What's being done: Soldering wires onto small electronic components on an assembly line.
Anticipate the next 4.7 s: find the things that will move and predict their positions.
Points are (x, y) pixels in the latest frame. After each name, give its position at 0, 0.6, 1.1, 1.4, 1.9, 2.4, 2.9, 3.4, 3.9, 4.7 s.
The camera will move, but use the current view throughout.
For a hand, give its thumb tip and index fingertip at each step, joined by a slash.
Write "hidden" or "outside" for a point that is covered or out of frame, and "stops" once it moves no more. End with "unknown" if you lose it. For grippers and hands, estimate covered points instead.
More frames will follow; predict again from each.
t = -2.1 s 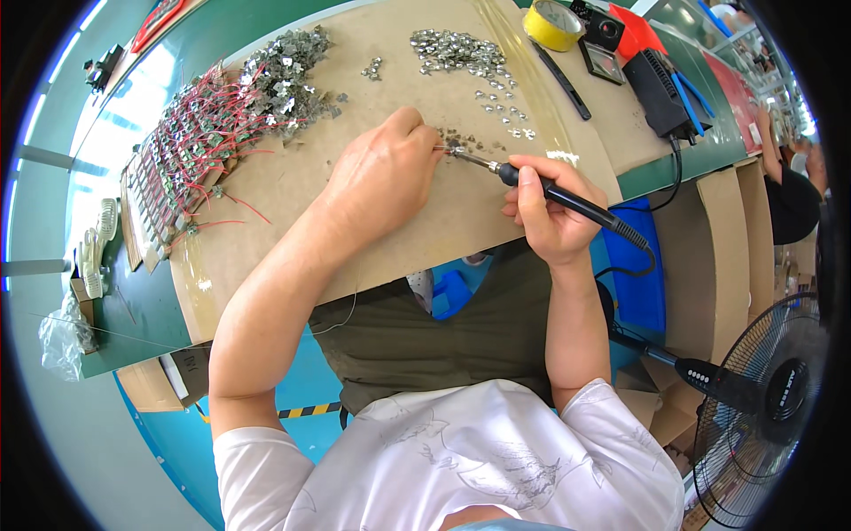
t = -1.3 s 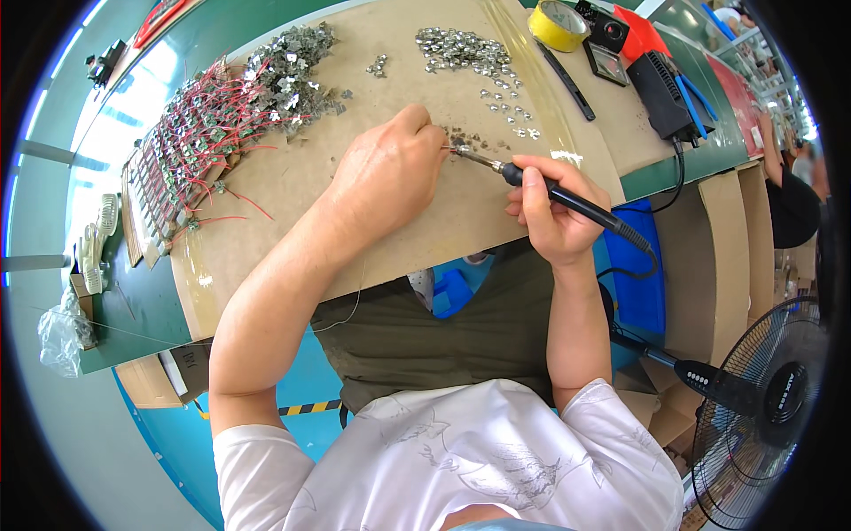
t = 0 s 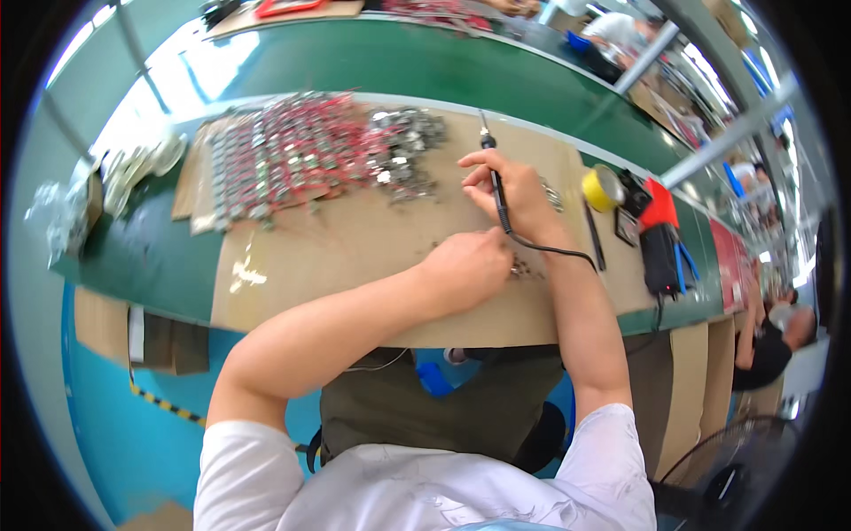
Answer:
black soldering iron: (496, 183) (673, 196) (479, 189) (454, 187) (524, 218) (513, 222) (554, 208) (542, 223) (502, 235) (531, 230)
small circuit board with motor and red wires: hidden hidden hidden hidden hidden (452, 242) (452, 127) (463, 57) stops
left hand: (484, 272)/(485, 267) (469, 275)/(468, 272) (479, 274)/(481, 268) (484, 275)/(482, 270) (482, 274)/(483, 270) (428, 269)/(409, 255) (436, 128)/(414, 132) (445, 159)/(426, 163) (167, 156)/(153, 164) (286, 174)/(298, 149)
right hand: (467, 190)/(460, 166) (666, 180)/(671, 167) (455, 200)/(449, 174) (434, 204)/(425, 179) (508, 222)/(498, 202) (500, 216)/(495, 201) (528, 195)/(542, 176) (514, 222)/(518, 198) (488, 231)/(481, 211) (513, 230)/(510, 211)

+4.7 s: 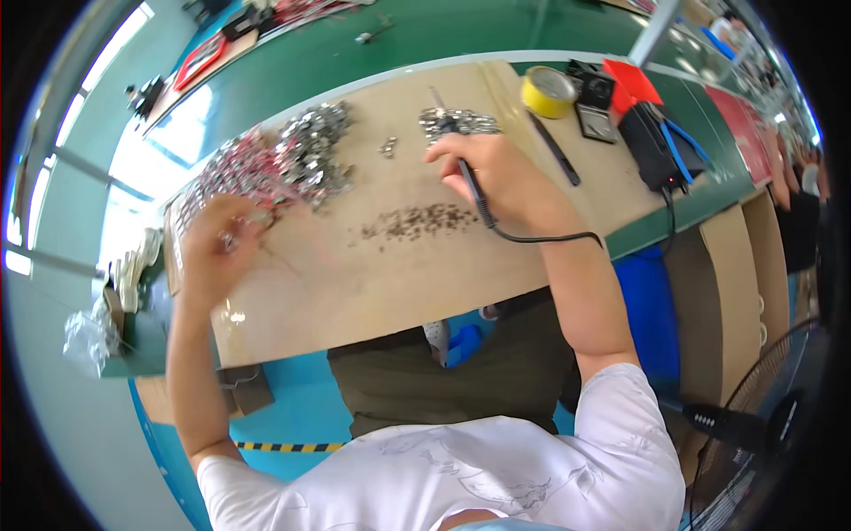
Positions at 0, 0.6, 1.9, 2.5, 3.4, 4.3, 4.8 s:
black soldering iron: (467, 173) (453, 189) (517, 231) (512, 234) (513, 236) (459, 270) (476, 243)
thin solder wire: (253, 376) hidden (337, 351) (343, 347) (347, 350) (334, 375) (319, 373)
small circuit board with motor and red wires: (250, 236) (422, 282) (422, 282) (422, 282) (422, 282) (422, 272) (423, 238)
left hand: (221, 228)/(220, 204) (370, 209)/(359, 197) (409, 208)/(404, 207) (408, 210)/(402, 209) (410, 212)/(405, 210) (410, 254)/(423, 242) (412, 245)/(417, 238)
right hand: (448, 180)/(433, 163) (441, 205)/(421, 191) (488, 218)/(481, 208) (483, 222)/(477, 211) (486, 221)/(479, 211) (442, 271)/(430, 239) (458, 239)/(450, 209)

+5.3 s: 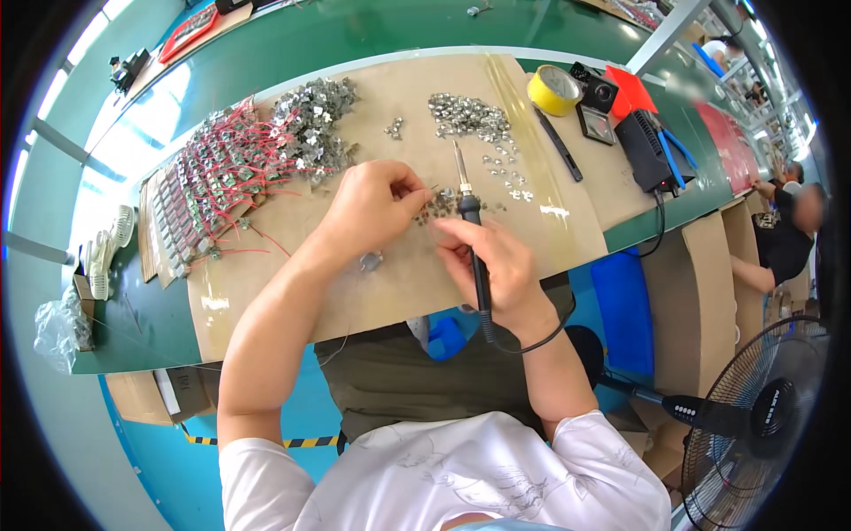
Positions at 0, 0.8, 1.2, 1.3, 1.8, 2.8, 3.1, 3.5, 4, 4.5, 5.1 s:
black soldering iron: (476, 252) (529, 225) (529, 225) (529, 225) (528, 224) (528, 225) (519, 231) (529, 230) (561, 213) (514, 221) (506, 221)
small circuit board with motor and red wires: (425, 212) (445, 194) (447, 193) (447, 193) (446, 192) (450, 193) (446, 192) (452, 192) (445, 193) (445, 192) (400, 187)
small shiny metal contact: hidden hidden hidden hidden hidden hidden hidden hidden (530, 195) (484, 200) (474, 199)
left hand: (425, 195)/(417, 191) (425, 195)/(419, 194) (427, 195)/(420, 194) (427, 194)/(421, 194) (427, 194)/(420, 194) (430, 196)/(424, 197) (427, 194)/(422, 195) (429, 194)/(425, 195) (426, 197)/(420, 197) (426, 198)/(420, 197) (410, 188)/(402, 182)
right hand: (454, 244)/(448, 216) (504, 212)/(498, 198) unknown

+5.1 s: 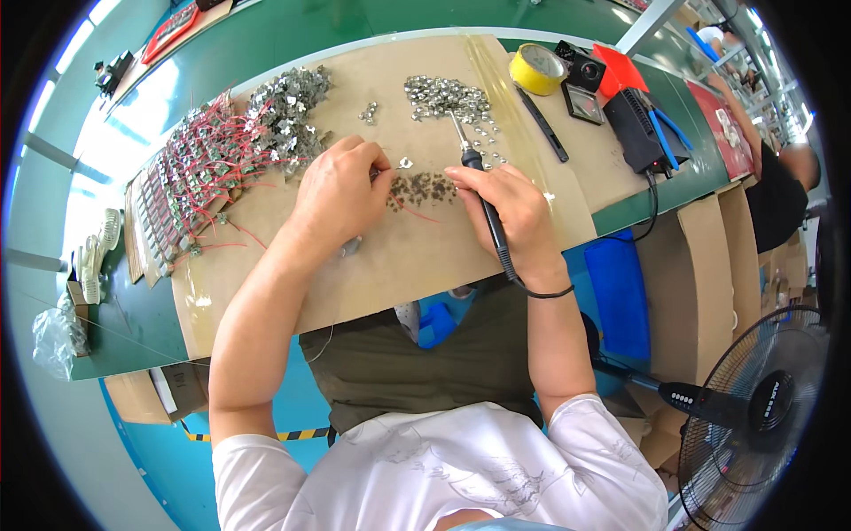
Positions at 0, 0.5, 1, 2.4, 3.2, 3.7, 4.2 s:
black soldering iron: (487, 204) (555, 212) (538, 227) (546, 227) (536, 225) stops
thin solder wire: (330, 339) (341, 333) (369, 331) (371, 331) (352, 329) stops
small circuit board with motor and red wires: (378, 174) (405, 189) (430, 189) (438, 185) stops
left hand: (387, 175)/(379, 169) (417, 174)/(409, 169) (432, 187)/(425, 184) stops
right hand: (470, 190)/(457, 169) (528, 201)/(526, 177) (515, 208)/(509, 199) (520, 207)/(513, 197) (511, 207)/(508, 195) stops

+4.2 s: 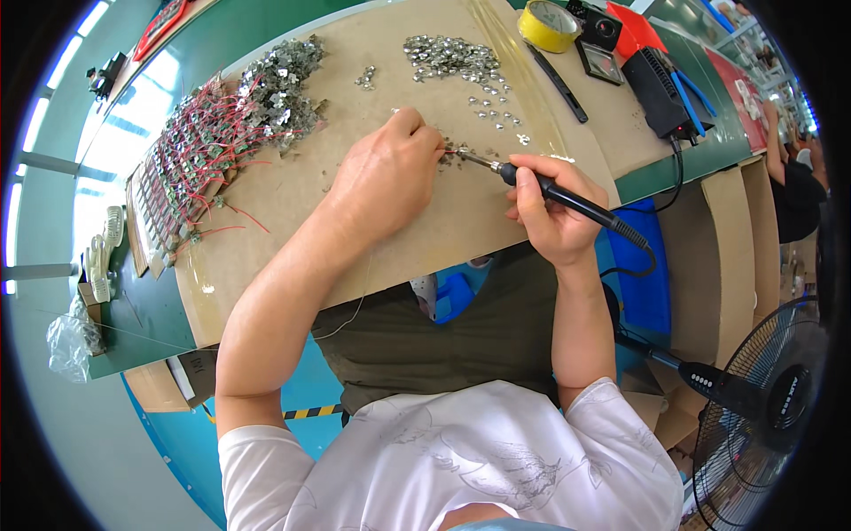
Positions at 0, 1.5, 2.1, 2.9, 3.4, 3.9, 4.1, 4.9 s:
black soldering iron: (551, 190) (387, 63) (389, 62) (462, 107) (478, 88) (468, 110) (483, 113) (481, 116)
thin solder wire: (358, 309) (362, 311) (365, 306) (326, 322) (326, 311) (291, 272) (291, 272) hidden
small circuit board with motor and red wires: (445, 149) (426, 155) (432, 153) (369, 150) (374, 134) outside outside outside
square metal contact plate: hidden (383, 122) (385, 118) (398, 113) (410, 106) outside outside outside
left hand: (437, 153)/(433, 150) (434, 167)/(432, 161) (438, 165)/(438, 161) (370, 176)/(340, 169) (352, 166)/(336, 177) outside (383, 97)/(388, 55) (183, 254)/(173, 248)
right hand: (523, 170)/(516, 158) (358, 78)/(336, 60) (372, 75)/(347, 59) (446, 107)/(426, 89) (452, 97)/(431, 74) (451, 114)/(433, 90) (455, 126)/(433, 103) (455, 127)/(434, 100)

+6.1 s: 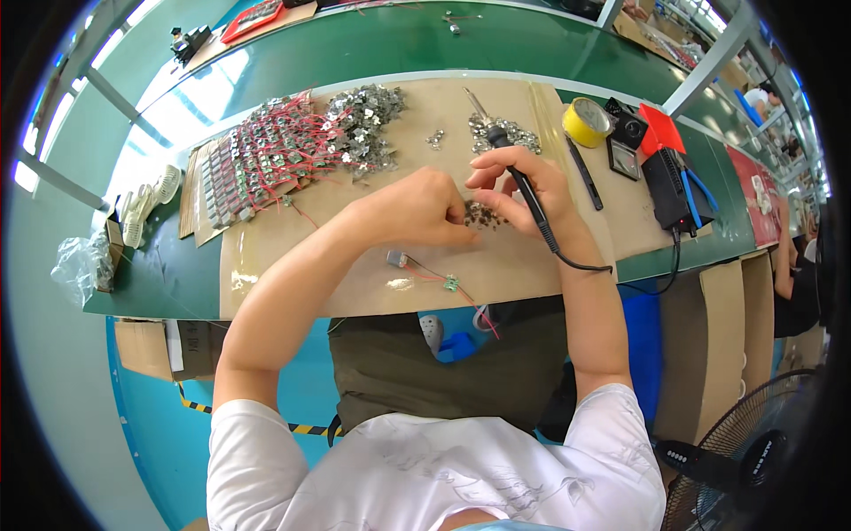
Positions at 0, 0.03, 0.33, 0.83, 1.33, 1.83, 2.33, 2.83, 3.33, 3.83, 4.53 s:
black soldering iron: (520, 181) (520, 180) (519, 179) (576, 216) (560, 237) (555, 234) (559, 234) (564, 235) (494, 286) (510, 256) (555, 238)
thin solder wire: (339, 324) (341, 323) (347, 326) (353, 328) (355, 330) (355, 330) (357, 329) (358, 329) (353, 329) (345, 326) (371, 330)
small circuit board with motor and red wires: (451, 283) (451, 283) (451, 283) (451, 283) (451, 283) (451, 283) (451, 283) (451, 283) (453, 274) (467, 236) (469, 209)
square metal contact plate: hidden hidden (475, 177) (477, 190) (478, 204) (478, 204) (478, 204) (478, 204) hidden hidden hidden
left hand: (465, 240)/(436, 231) (468, 241)/(439, 231) (480, 227)/(454, 220) (455, 200)/(446, 195) (447, 205)/(444, 205) (446, 205)/(444, 204) (449, 206)/(446, 205) (455, 203)/(446, 198) (428, 178)/(440, 178) (456, 237)/(454, 236) (454, 208)/(448, 207)
right hand: (480, 194)/(477, 165) (480, 193)/(476, 166) (481, 186)/(479, 163) (555, 215)/(557, 176) (536, 221)/(526, 208) (529, 220)/(523, 209) unknown

